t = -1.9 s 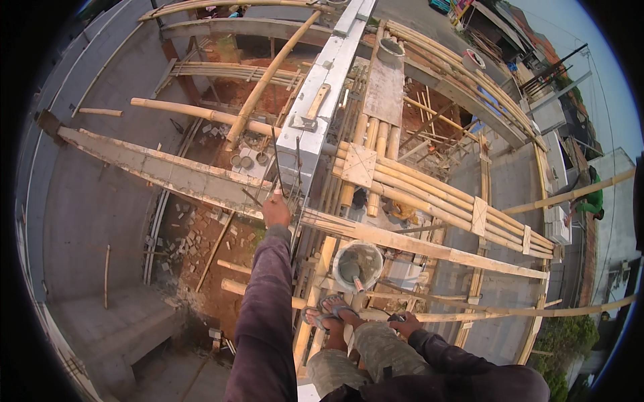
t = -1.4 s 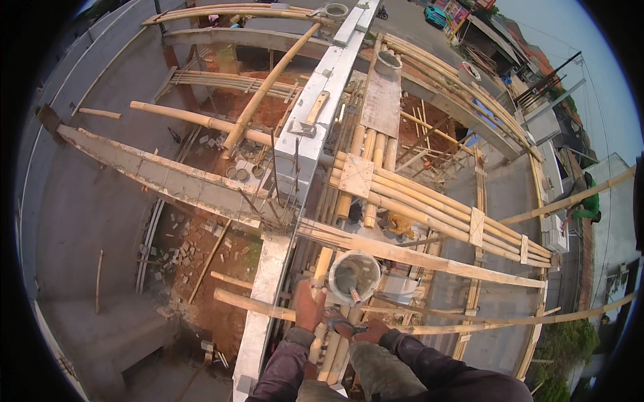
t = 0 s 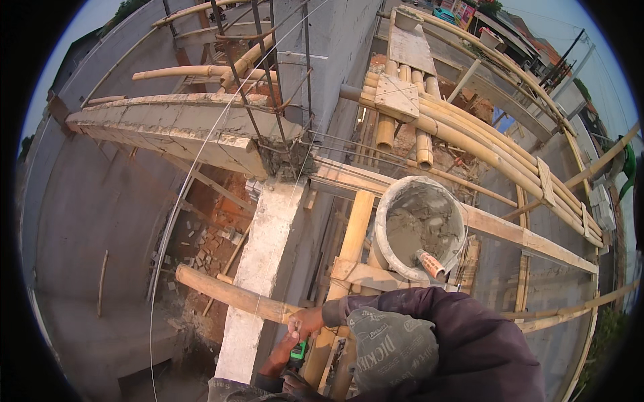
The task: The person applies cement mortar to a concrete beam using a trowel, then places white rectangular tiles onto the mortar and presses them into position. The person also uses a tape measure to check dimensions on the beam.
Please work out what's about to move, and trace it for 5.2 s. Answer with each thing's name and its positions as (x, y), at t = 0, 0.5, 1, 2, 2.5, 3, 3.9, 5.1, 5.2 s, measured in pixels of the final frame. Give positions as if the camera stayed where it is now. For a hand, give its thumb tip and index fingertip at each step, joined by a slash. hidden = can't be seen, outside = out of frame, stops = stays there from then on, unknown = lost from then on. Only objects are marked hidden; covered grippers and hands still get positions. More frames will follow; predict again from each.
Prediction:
green and black tape measure with yellow blade: (298, 352) (261, 398) (259, 392) (254, 379) outside (221, 384) (235, 378) (247, 375) (244, 373)
left hand: (294, 334)/(304, 334) (259, 394)/(264, 395) (251, 382)/(255, 383) (248, 368)/(253, 371) (241, 401)/outside (217, 371)/(223, 375) (234, 368)/(238, 369) (249, 365)/(251, 365) (247, 365)/(248, 366)
right hand: (300, 342)/(292, 334) (319, 198)/(320, 188) (299, 281)/(300, 273) (302, 238)/(306, 238) (297, 214)/(291, 222) (312, 241)/(310, 240) (299, 212)/(293, 196) (308, 212)/(299, 191) (306, 215)/(299, 190)

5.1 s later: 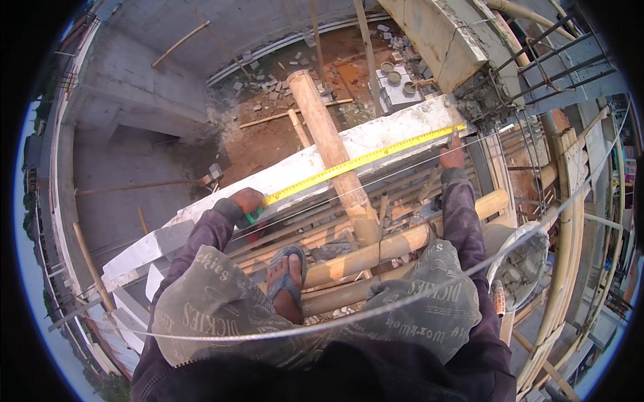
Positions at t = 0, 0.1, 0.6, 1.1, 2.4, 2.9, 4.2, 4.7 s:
green and black tape measure with yellow blade: (253, 213) (253, 211) (253, 212) (254, 212) (254, 213) (254, 213) (228, 224) (236, 209)
left hand: (263, 206)/(263, 207) (261, 205)/(260, 205) (262, 203)/(261, 204) (263, 202)/(265, 204) (264, 203)/(265, 203) (265, 204)/(264, 202) (241, 214)/(241, 216) (257, 199)/(254, 197)
right hand: (446, 148)/(456, 127) (443, 149)/(457, 127) (443, 146)/(460, 123) (444, 148)/(459, 125) (444, 148)/(459, 124) (443, 147)/(459, 124) (429, 133)/(428, 131) (355, 175)/(355, 170)

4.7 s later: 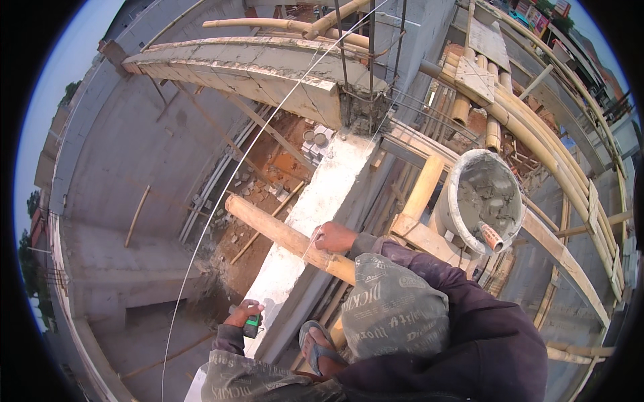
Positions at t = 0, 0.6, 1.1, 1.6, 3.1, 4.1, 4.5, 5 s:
green and black tape measure with yellow blade: (252, 324) (247, 280) (283, 332) outside hidden hidden hidden (595, 73)
left hand: (261, 308)/(260, 308) (229, 266)/(257, 260) (280, 314)/(276, 320) outside (95, 322)/(113, 292) outside outside outside
right hand: (314, 245)/(314, 242) (385, 222)/(388, 220) (430, 314)/(435, 313) outside unknown

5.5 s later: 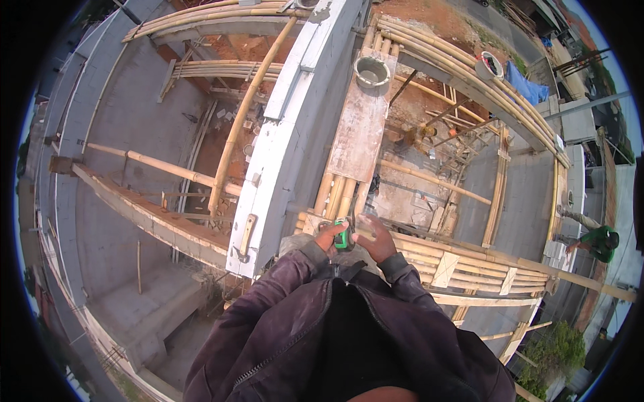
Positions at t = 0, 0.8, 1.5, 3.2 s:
green and black tape measure with yellow blade: (342, 237) (319, 100) (329, 22) hidden
left hand: (343, 221)/(348, 224) (321, 88)/(320, 91) (334, 20)/(326, 15) unknown
right hand: (357, 239)/(366, 219) (436, 180)/(434, 183) (425, 152)/(425, 159) outside

